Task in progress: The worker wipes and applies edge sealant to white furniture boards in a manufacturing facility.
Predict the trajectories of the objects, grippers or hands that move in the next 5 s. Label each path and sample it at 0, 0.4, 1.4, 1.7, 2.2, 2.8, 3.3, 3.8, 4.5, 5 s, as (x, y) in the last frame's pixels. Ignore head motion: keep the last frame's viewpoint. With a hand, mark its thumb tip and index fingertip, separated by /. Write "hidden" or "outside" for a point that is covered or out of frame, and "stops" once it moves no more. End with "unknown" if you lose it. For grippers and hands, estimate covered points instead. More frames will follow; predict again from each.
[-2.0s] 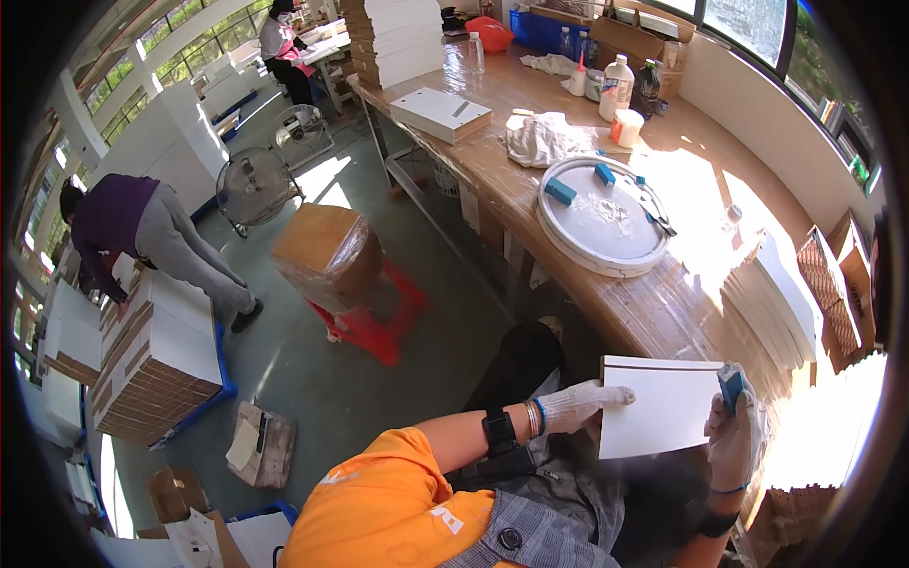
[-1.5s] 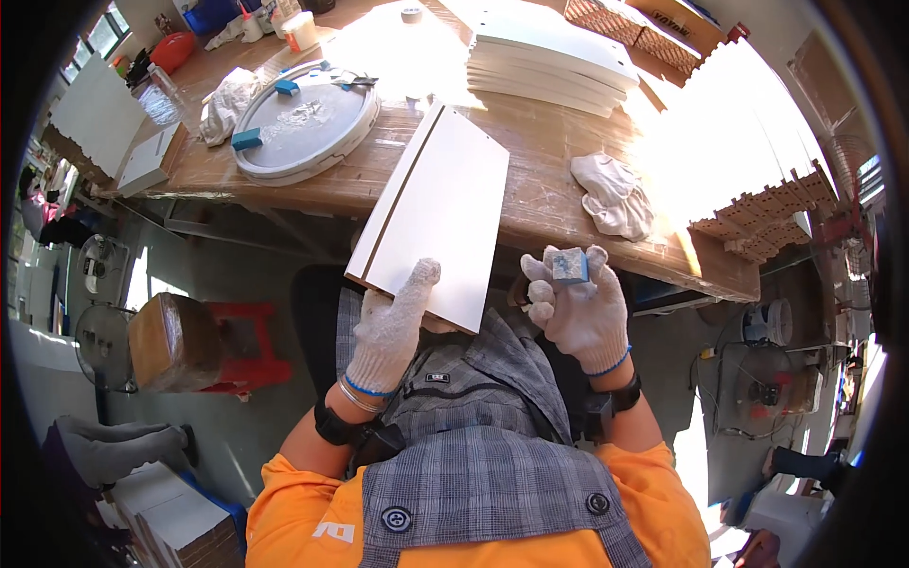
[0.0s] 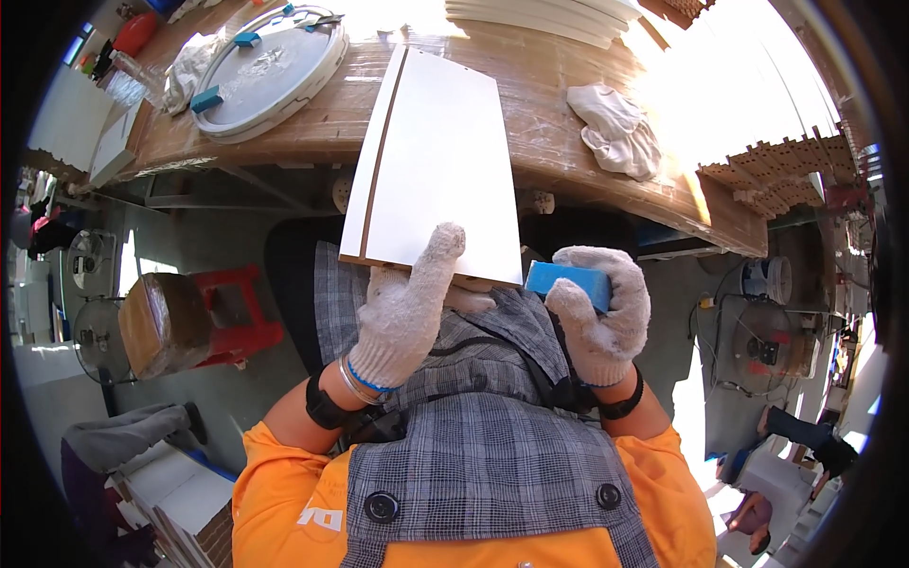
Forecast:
white grooved board: (435, 163) (435, 162) (433, 163) (433, 162) (432, 164) (426, 166) (410, 171) (415, 172) (392, 207) (396, 210)
blue block: (568, 285) (569, 278) (565, 302) (554, 312) (558, 310) (564, 302) (560, 276) (538, 256) (516, 120) (450, 62)
left hand: (454, 225)/(459, 228) (454, 230)/(457, 238) (459, 231)/(465, 238) (455, 227)/(467, 236) (457, 229)/(467, 235) (443, 226)/(455, 234) (405, 248)/(416, 234) (384, 254)/(399, 243) (328, 277)/(337, 257) (318, 270)/(337, 258)
right hand: (533, 301)/(580, 260) (540, 286)/(579, 255) (517, 341)/(579, 279) (501, 358)/(560, 299) (506, 348)/(567, 300) (514, 338)/(576, 290) (523, 313)/(580, 248) (518, 270)/(554, 203) (538, 98)/(512, 105) (447, 65)/(446, 33)

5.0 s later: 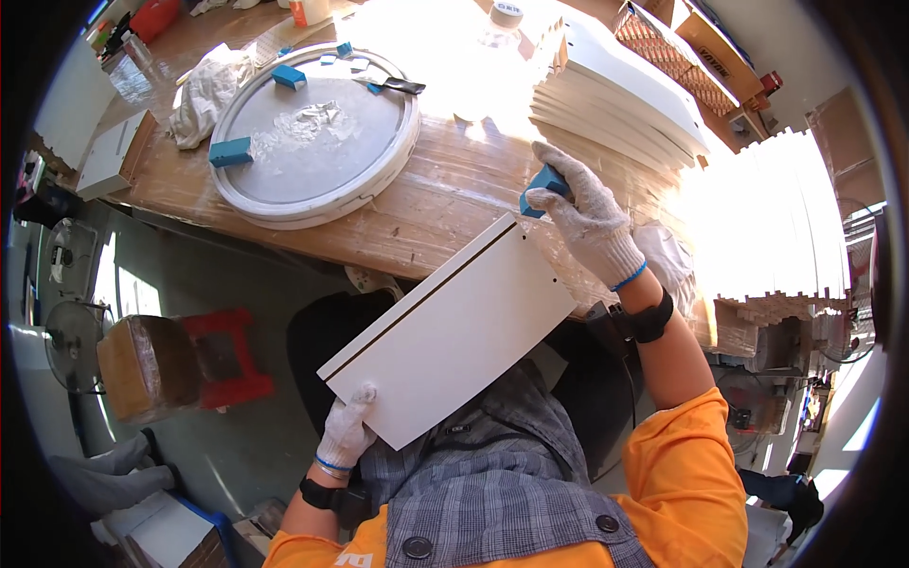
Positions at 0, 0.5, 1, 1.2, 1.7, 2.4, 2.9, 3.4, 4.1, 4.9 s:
white grooved board: (449, 329) (451, 330) (449, 331) (450, 334) (498, 359) (467, 344) (481, 351) (484, 331) (487, 329) (486, 356)
blue block: (544, 190) (528, 186) (523, 193) (554, 176) (694, 245) (643, 292) (639, 302) (640, 312) (640, 319) (656, 311)
left hand: (367, 390)/(377, 368) (370, 394)/(375, 369) (370, 394)/(374, 368) (371, 397)/(378, 369) (411, 438)/(440, 418) (396, 408)/(335, 367) (411, 435)/(401, 388) (410, 415)/(414, 388) (412, 418)/(416, 390) (415, 409)/(417, 380)
right hand: (542, 195)/(544, 152) (526, 197)/(519, 153) (517, 211)/(509, 163) (550, 191)/(552, 142) (731, 248)/(700, 205) (674, 284)/(651, 272) (665, 295)/(645, 277) (659, 305)/(649, 284) (629, 320)/(658, 286) (649, 309)/(671, 279)

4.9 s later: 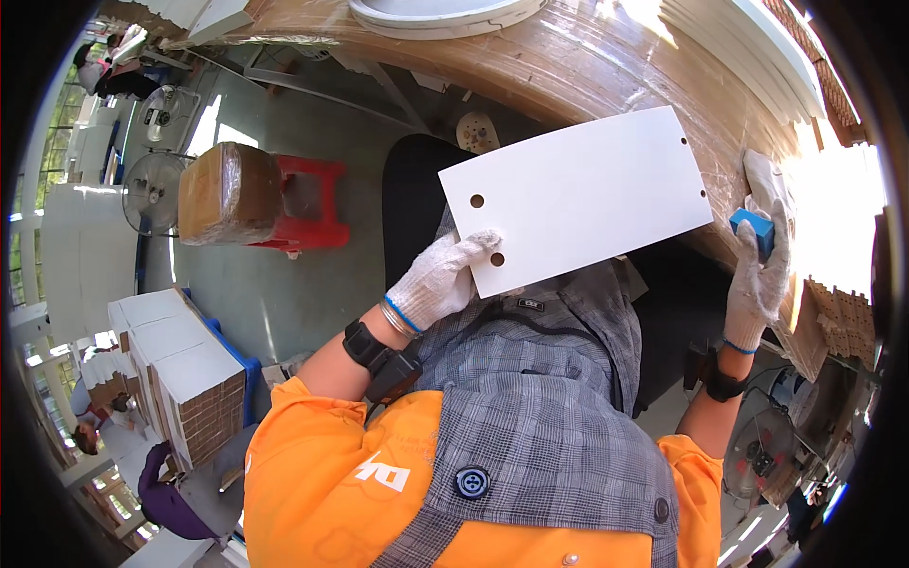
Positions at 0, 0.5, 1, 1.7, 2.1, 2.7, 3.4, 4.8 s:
white grooved board: (579, 197) (570, 192) (548, 193) (692, 63) hidden hidden hidden hidden
blue block: (753, 233) (718, 198) outside outside stops
white grooved board: (788, 50) (788, 50) (788, 50) (788, 50) (788, 50) (788, 50) (788, 50) (693, 115)
left hand: (490, 237)/(500, 217) (480, 215)/(506, 205) (488, 223)/(510, 215) (570, 137)/(568, 85) unknown
right hand: (747, 226)/(773, 205) (728, 195)/(753, 154) (480, 15)/outside (672, 184)/(672, 158) unknown

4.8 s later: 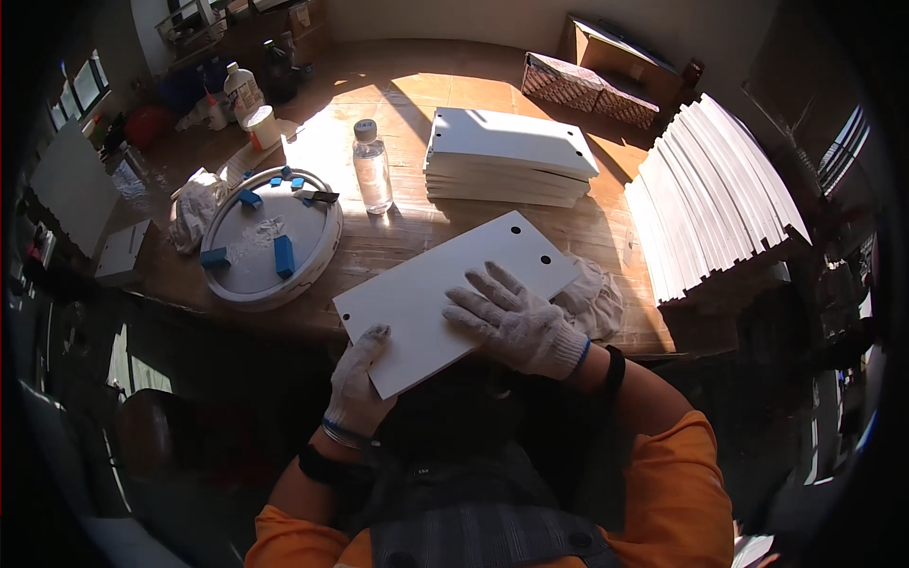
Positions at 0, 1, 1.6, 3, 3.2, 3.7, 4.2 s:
white grooved board: (452, 298) (415, 353) (438, 367) (446, 391) (444, 384) (445, 379) (421, 367)
white wiping cloth: (592, 298) (405, 429) (366, 407) (418, 377) (549, 276) (391, 390) (556, 266)
left hand: (375, 337)/(391, 319) (343, 378)/(388, 359) (400, 427)/(391, 394) (380, 428)/(387, 414) (387, 410)/(327, 373) (394, 417)/(383, 387) (349, 393)/(378, 380)
right hand: (483, 336)/(461, 292) (433, 450)/(388, 442) (400, 439)/(348, 407) (429, 396)/(405, 343) (549, 281)/(553, 247) (414, 394)/(380, 358) (554, 270)/(567, 231)

